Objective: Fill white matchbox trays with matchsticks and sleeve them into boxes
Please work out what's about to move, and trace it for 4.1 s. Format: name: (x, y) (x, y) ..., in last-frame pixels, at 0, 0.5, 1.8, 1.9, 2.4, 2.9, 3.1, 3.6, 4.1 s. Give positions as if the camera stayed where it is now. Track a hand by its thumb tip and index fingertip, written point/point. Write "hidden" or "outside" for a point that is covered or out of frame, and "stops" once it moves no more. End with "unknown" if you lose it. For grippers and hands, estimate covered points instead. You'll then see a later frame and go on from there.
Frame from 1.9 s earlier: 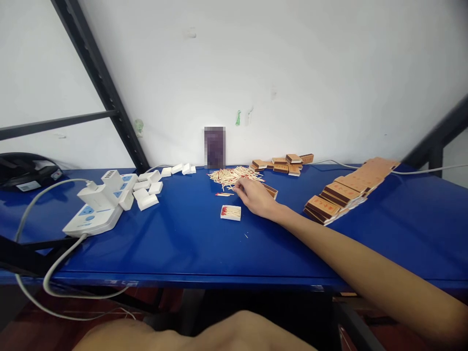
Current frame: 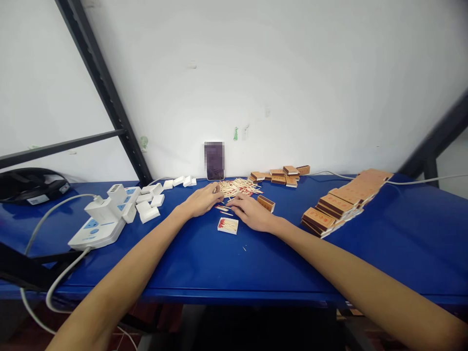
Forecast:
small bunch of matchsticks: (223, 210) (225, 211) (223, 210) (224, 209) (227, 206) (226, 206) (229, 216) stops
left hand: (221, 199)/(222, 201) (224, 206)/(226, 209) (224, 213)/(226, 202) (226, 215)/(227, 206) (224, 208)/(221, 211) (223, 208)/(221, 211) (225, 217)/(224, 221) (233, 221)/(234, 224) (227, 218)/(229, 216)
right hand: (232, 207)/(225, 208) (235, 206)/(223, 206) (228, 213)/(228, 210) (225, 215)/(227, 211) (228, 209)/(228, 213) (229, 208)/(230, 211) (234, 219)/(234, 224) (234, 221)/(236, 228) (236, 217)/(236, 223)

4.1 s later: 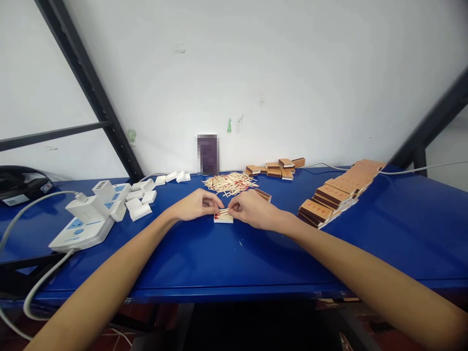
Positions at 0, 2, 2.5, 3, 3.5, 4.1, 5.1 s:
brown matchbox sleeve: (263, 195) (267, 198) (223, 193) (242, 211) (244, 217) (242, 216) (238, 225)
left hand: (222, 213)/(224, 210) (255, 196)/(258, 194) (216, 204)/(218, 198) (224, 224)/(228, 204) (227, 225)/(221, 217) (227, 228)/(221, 216) (236, 241)/(241, 207)

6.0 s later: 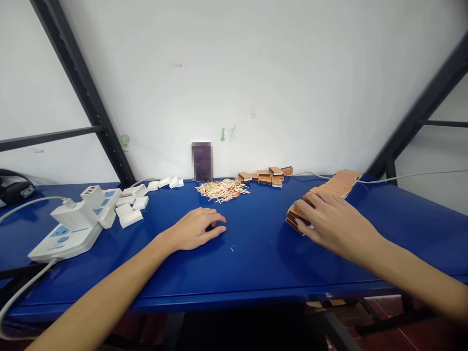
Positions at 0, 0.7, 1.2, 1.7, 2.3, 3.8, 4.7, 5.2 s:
white matchbox tray: (173, 182) (172, 180) (174, 185) (216, 241) stops
brown matchbox sleeve: (245, 176) (245, 176) (245, 179) (260, 206) hidden (262, 206) stops
bunch of red-tipped matchsticks: hidden hidden hidden hidden (215, 196) (223, 207) (217, 211) (213, 211)
left hand: (225, 228)/(226, 225) (177, 188)/(181, 179) (182, 182)/(188, 181) (219, 230)/(218, 234) (206, 198)/(207, 200) (218, 212)/(223, 204) (210, 210)/(219, 207) (203, 206)/(216, 207)
right hand: (297, 216)/(301, 214) (254, 181)/(249, 174) (243, 178)/(241, 178) (262, 218)/(253, 217) (231, 202)/(224, 195) (236, 208)/(223, 201) (226, 211)/(213, 206) (218, 213)/(214, 208)

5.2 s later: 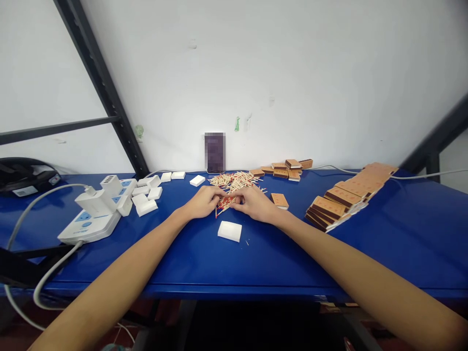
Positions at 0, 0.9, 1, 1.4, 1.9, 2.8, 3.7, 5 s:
bunch of red-tipped matchsticks: (226, 203) (229, 204) (228, 204) (233, 207) (232, 210) (235, 216) (234, 219) (222, 216)
left hand: (216, 197)/(229, 199) (214, 192)/(225, 193) (216, 195)/(224, 195) (225, 211)/(226, 209) (223, 212)/(225, 213) (233, 217)/(234, 218) (236, 222)/(236, 220) (216, 222)/(219, 226)
right hand: (231, 205)/(226, 200) (250, 185)/(245, 184) (247, 193)/(241, 193) (245, 210)/(240, 208) (241, 213)/(239, 212) (239, 213)/(244, 219) (249, 205)/(241, 203) unknown

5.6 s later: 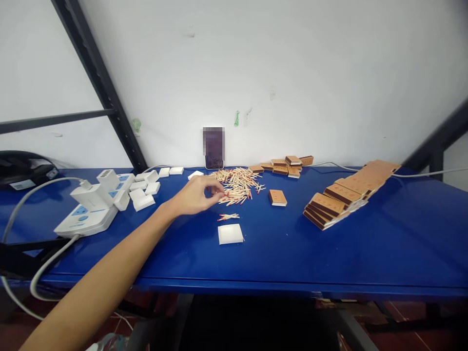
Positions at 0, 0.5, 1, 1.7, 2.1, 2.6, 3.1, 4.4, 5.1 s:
left hand: (222, 197)/(222, 197) (210, 203)/(204, 203) (215, 212)/(214, 214) (234, 199)/(231, 199) (235, 203)/(234, 196) (232, 199)/(231, 200) (230, 209)/(230, 210) (231, 202)/(229, 203) (222, 201)/(230, 202)

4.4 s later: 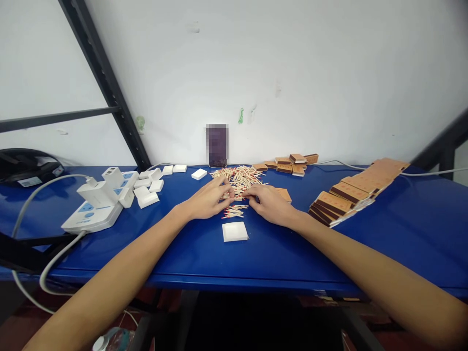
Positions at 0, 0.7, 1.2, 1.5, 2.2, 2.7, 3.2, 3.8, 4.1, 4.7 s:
left hand: (235, 200)/(233, 201) (226, 199)/(234, 200) (228, 197)/(231, 198) (230, 198)/(232, 199) (228, 198)/(225, 199) (233, 193)/(230, 196) (230, 199)/(228, 200) (226, 189)/(232, 191) (227, 195)/(237, 193) (231, 195)/(236, 195)
right hand: (251, 198)/(241, 201) (245, 197)/(246, 199) (241, 195)/(243, 198) (239, 203)/(240, 205) (241, 201)/(239, 205) (243, 194)/(239, 192) (245, 195)/(243, 201) (245, 196)/(245, 201) (251, 194)/(250, 198) (248, 192)/(246, 196)

